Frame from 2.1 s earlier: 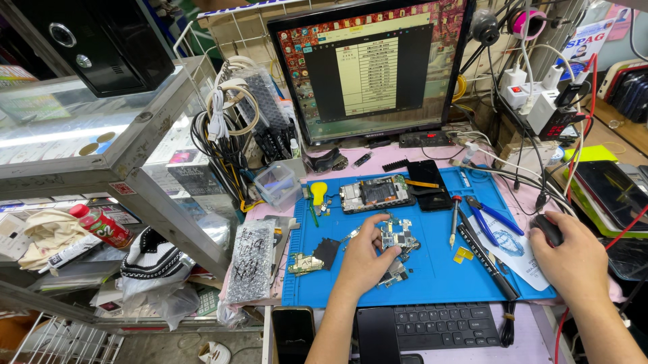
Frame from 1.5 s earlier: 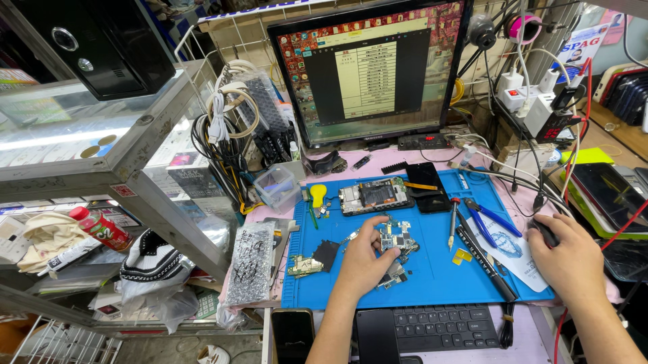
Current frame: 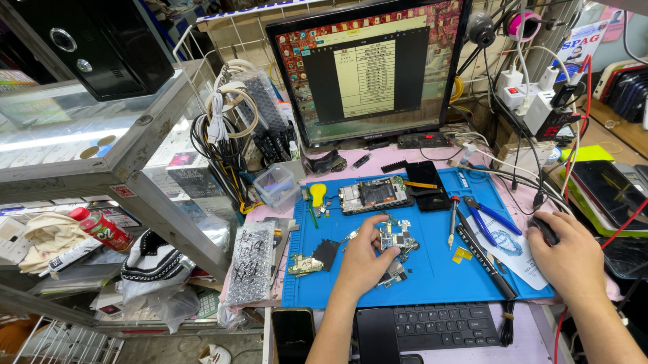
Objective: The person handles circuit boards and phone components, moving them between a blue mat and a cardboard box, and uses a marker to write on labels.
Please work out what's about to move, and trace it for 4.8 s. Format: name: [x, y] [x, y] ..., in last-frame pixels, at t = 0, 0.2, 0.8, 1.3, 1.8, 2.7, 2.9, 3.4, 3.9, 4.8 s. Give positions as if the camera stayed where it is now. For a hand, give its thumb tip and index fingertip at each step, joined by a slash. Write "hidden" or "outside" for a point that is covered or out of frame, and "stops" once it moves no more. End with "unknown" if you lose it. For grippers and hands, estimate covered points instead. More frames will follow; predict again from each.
blue phone motherboard: [397, 238] [397, 237] [399, 238] [401, 236] [404, 234] [405, 233] [405, 233] [405, 233] [405, 239] [373, 248]
black computer mouse: [544, 232] [543, 231] [543, 231] [539, 227] [538, 224] [541, 225] [542, 226] [540, 225] [546, 231] [571, 245]
left hand: [398, 251]/[387, 218] [399, 251]/[388, 218] [399, 251]/[388, 218] [402, 255]/[388, 222] [405, 256]/[391, 225] [407, 256]/[393, 225] [407, 257]/[393, 225] [407, 257]/[392, 226] [406, 259]/[397, 233] [375, 257]/[360, 230]
right hand: [531, 230]/[539, 217] [532, 230]/[539, 218] [531, 231]/[539, 218] [528, 229]/[536, 219] [528, 226]/[537, 215] [534, 230]/[540, 218] [533, 229]/[540, 218] [532, 229]/[539, 218] [535, 232]/[542, 224] [556, 242]/[574, 231]

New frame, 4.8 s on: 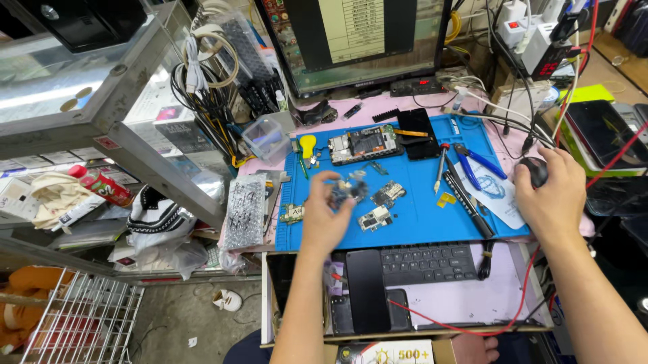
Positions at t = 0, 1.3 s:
blue phone motherboard: [346, 190] [380, 224]
black marker pen: [468, 204] [467, 225]
black computer mouse: [534, 172] [511, 176]
left hand: [351, 200]/[335, 175] [424, 260]/[415, 230]
right hand: [522, 171]/[540, 160] [451, 226]/[456, 221]

